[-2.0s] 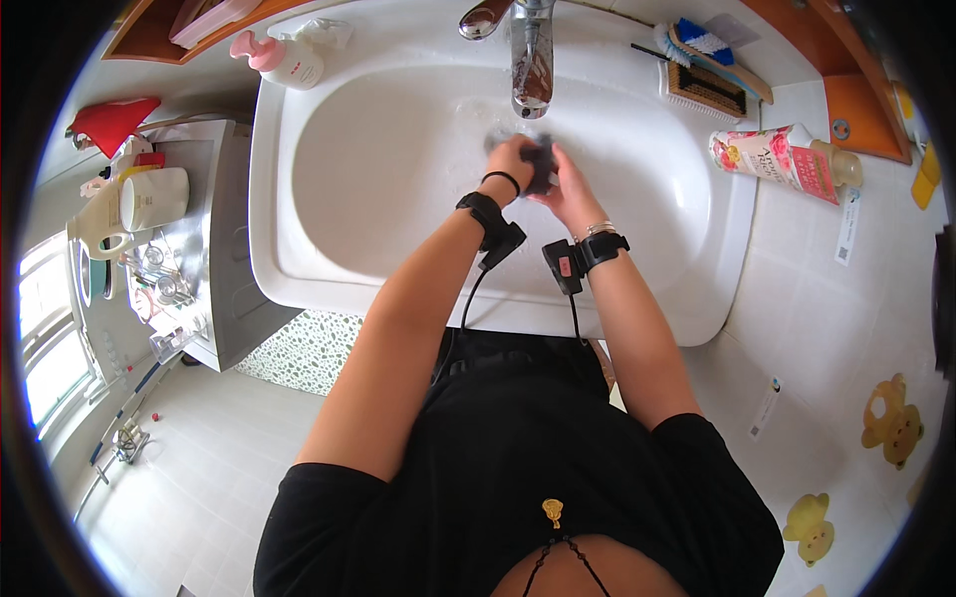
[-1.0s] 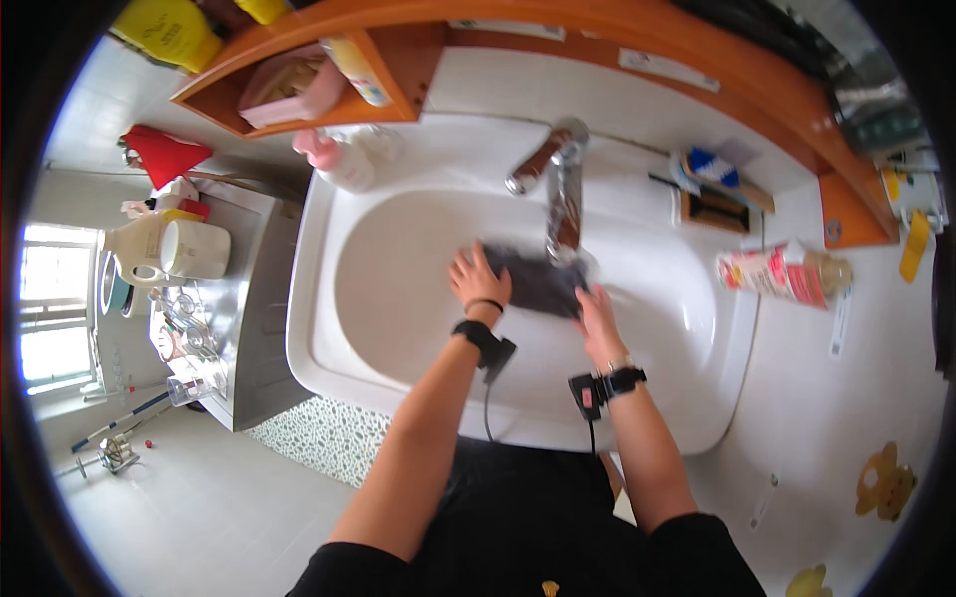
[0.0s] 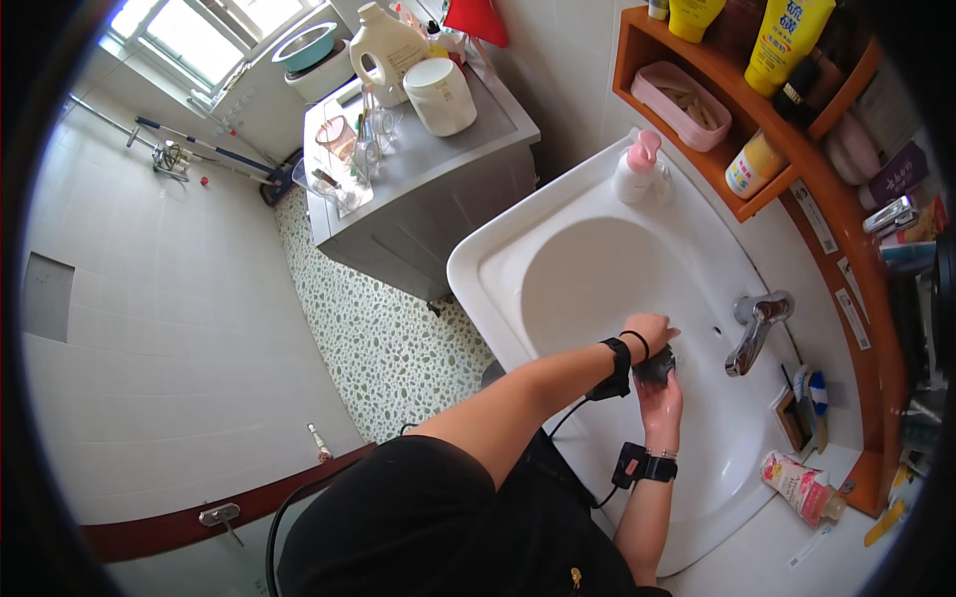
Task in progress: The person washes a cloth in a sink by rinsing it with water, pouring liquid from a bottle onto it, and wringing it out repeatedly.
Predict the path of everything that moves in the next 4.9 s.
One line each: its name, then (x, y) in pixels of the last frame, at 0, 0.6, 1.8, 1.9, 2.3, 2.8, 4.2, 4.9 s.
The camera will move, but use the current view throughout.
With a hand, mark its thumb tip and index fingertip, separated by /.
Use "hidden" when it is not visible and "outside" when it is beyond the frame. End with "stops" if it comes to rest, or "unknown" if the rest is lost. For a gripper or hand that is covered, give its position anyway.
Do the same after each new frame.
dark gray cloth: (656, 366) (687, 384) (680, 389) (686, 399) (701, 363) (667, 365) (662, 374) (672, 393)
left hand: (676, 331)/(660, 333) (676, 397)/(677, 383) (670, 397)/(671, 381) (685, 396)/(682, 387) (713, 406)/(699, 396) (692, 316)/(670, 298) (657, 352)/(650, 338) (708, 385)/(691, 372)
right hand: (674, 369)/(659, 359) (688, 387)/(679, 379) (690, 394)/(675, 388) (699, 401)/(686, 389) (705, 379)/(694, 364) (687, 386)/(678, 376) (686, 396)/(675, 391) (691, 386)/(682, 374)

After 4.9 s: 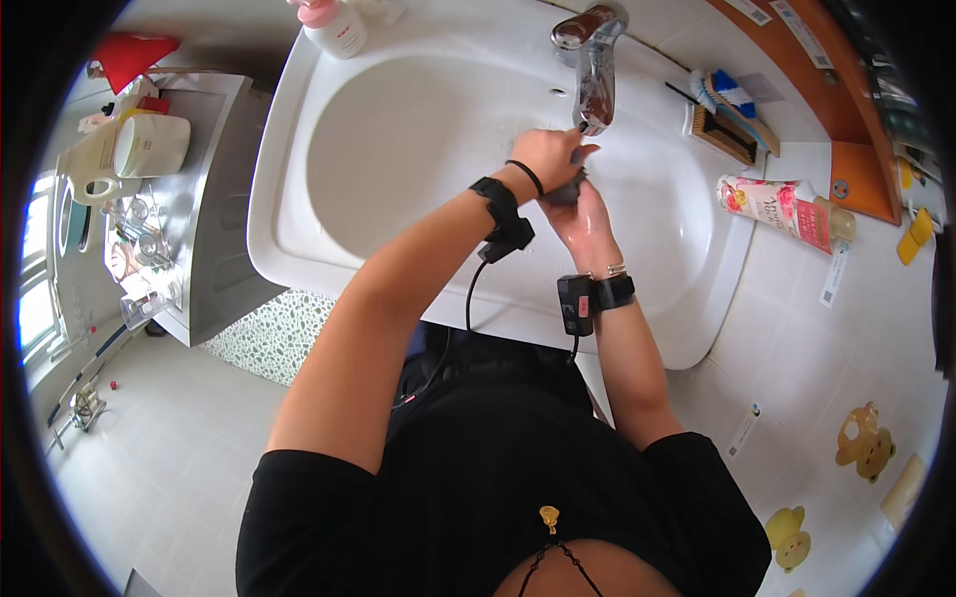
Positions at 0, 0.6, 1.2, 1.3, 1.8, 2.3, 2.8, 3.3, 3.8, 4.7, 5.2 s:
dark gray cloth: (565, 187) (550, 167) (498, 116) (492, 138) (531, 191) (531, 150) (590, 173) (532, 174) (564, 175) (535, 161) (553, 172)
left hand: (597, 155)/(568, 153) (511, 160)/(511, 146) (530, 131)/(532, 111) (543, 159)/(547, 137) (529, 170)/(505, 166) (495, 139)/(470, 118) (598, 184)/(584, 158) (540, 130)/(514, 141) (564, 164)/(550, 153) (514, 116)/(485, 105) (549, 202)/(552, 162)
right hand: (580, 166)/(561, 160) (591, 178)/(593, 184) (588, 169)/(573, 170) (582, 166)/(562, 167) (543, 172)/(546, 170) (572, 162)/(582, 161) (591, 160)/(562, 152) (556, 169)/(539, 167) (581, 161)/(567, 157) (588, 180)/(588, 178) (575, 179)/(591, 180)

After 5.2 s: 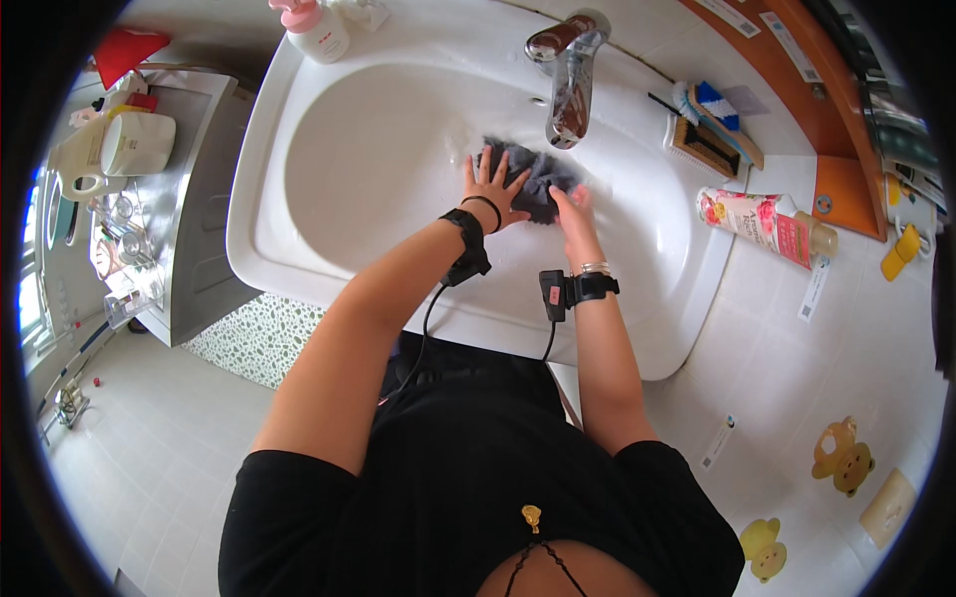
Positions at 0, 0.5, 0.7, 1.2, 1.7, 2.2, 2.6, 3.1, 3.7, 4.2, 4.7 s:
dark gray cloth: (529, 179) (528, 177) (573, 165) (498, 168) (521, 181) (511, 170) (503, 161) (577, 195) (514, 167) (582, 186) (493, 186)
left hand: (524, 210)/(528, 170) (486, 214)/(482, 210) (483, 182)/(478, 180) (471, 158)/(470, 134) (519, 178)/(519, 156) (557, 176)/(534, 182) (487, 139)/(468, 119) (578, 173)/(565, 170) (510, 117)/(487, 114) (576, 195)/(576, 179) (507, 144)/(482, 154)
right hand: (551, 187)/(568, 188) (572, 171)/(574, 170) (602, 154)/(607, 144) (520, 173)/(528, 151) (545, 161)/(520, 166) (543, 175)/(527, 169) (539, 172)/(543, 165) (584, 168)/(563, 164) (548, 174)/(535, 170) (584, 175)/(562, 170) (506, 165)/(490, 165)

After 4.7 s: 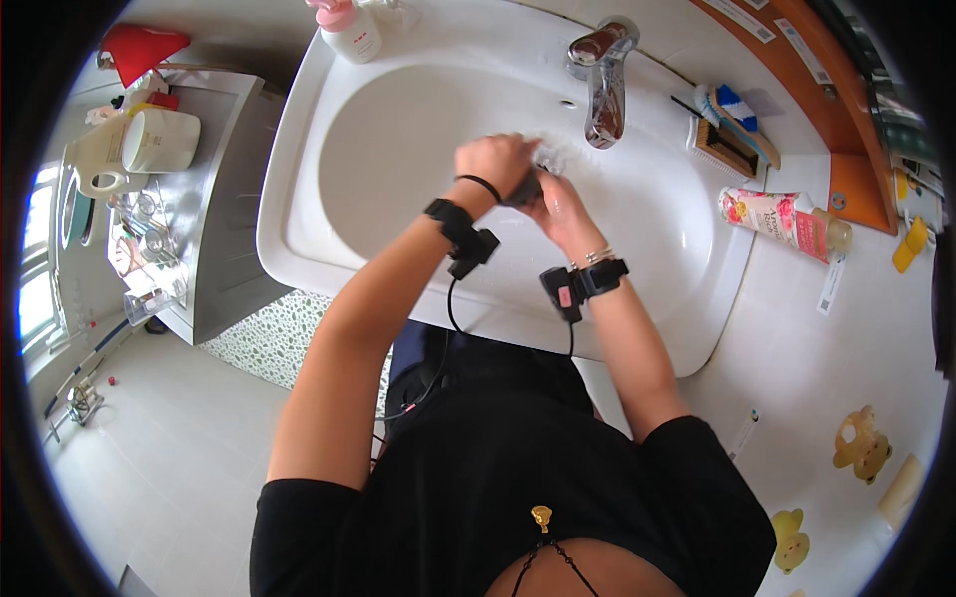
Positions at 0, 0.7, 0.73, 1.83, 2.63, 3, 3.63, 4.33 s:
dark gray cloth: (524, 187) (397, 218) (396, 221) (439, 183) (487, 195) (506, 188) (574, 194) (571, 173)
left hand: (538, 145)/(513, 155) (399, 175)/(384, 199) (401, 180)/(387, 203) (450, 172)/(435, 171) (490, 191)/(480, 179) (517, 180)/(511, 170) (576, 179)/(567, 164) (558, 172)/(565, 157)
right hand: (537, 166)/(521, 166) (538, 173)/(533, 168) (539, 173)/(534, 167) (696, 99)/(687, 94) (623, 145)/(599, 138) (542, 149)/(527, 160) (581, 213)/(589, 200) (581, 178)/(592, 176)

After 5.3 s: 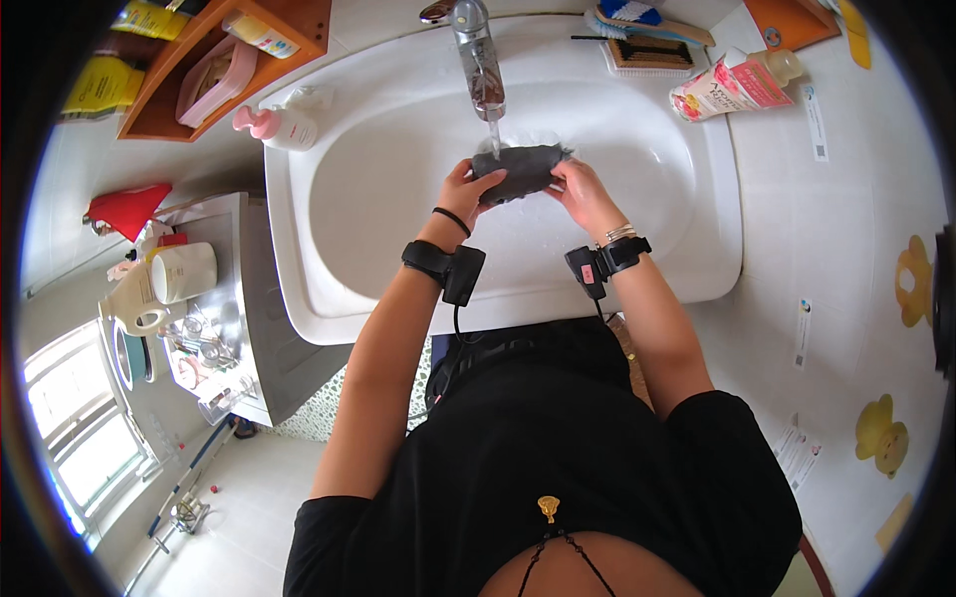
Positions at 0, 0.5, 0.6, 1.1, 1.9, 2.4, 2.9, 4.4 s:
dark gray cloth: (520, 170) (502, 196) (503, 192) (502, 173) (498, 197) (518, 177) (511, 186) (481, 172)
left hand: (501, 172)/(491, 163) (500, 206)/(506, 173) (495, 202)/(502, 169) (466, 152)/(468, 159) (509, 152)/(487, 163) (521, 146)/(519, 149) (521, 143)/(504, 155) (470, 188)/(461, 171)
right hand: (555, 161)/(542, 157) (524, 173)/(516, 173) (527, 174)/(512, 172) (532, 158)/(521, 159) (504, 165)/(489, 165) (525, 154)/(509, 161) (518, 158)/(497, 156) (490, 138)/(494, 141)

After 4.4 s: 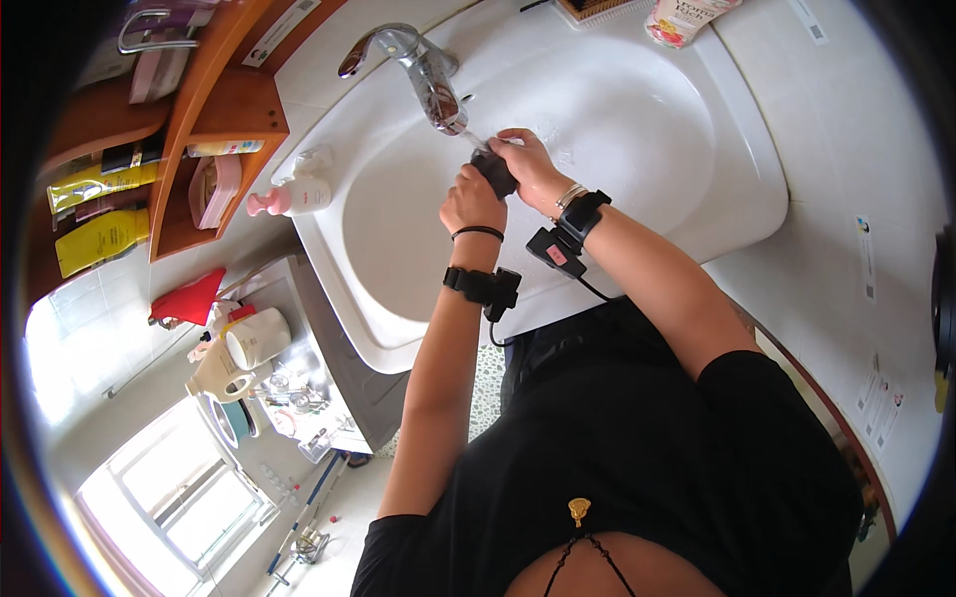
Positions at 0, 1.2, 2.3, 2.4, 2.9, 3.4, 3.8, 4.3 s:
dark gray cloth: (494, 172) (538, 171) (526, 160) (520, 162) (473, 176) (507, 166) (522, 171) (510, 163)
dark gray cloth: hidden hidden hidden hidden (590, 131) (579, 137) (569, 142) (557, 148)
left hand: (490, 191)/(475, 178) (512, 131)/(503, 155) (507, 156)/(515, 155) (490, 154)/(504, 149) (431, 157)/(448, 154) (497, 149)/(503, 150) (506, 152)/(513, 154) (471, 152)/(481, 149)
right hand: (490, 137)/(497, 138) (535, 163)/(536, 164) (534, 137)/(527, 142) (545, 129)/(531, 135) (589, 107)/(580, 110) (525, 151)/(520, 138) (527, 154)/(524, 151) (561, 128)/(556, 125)

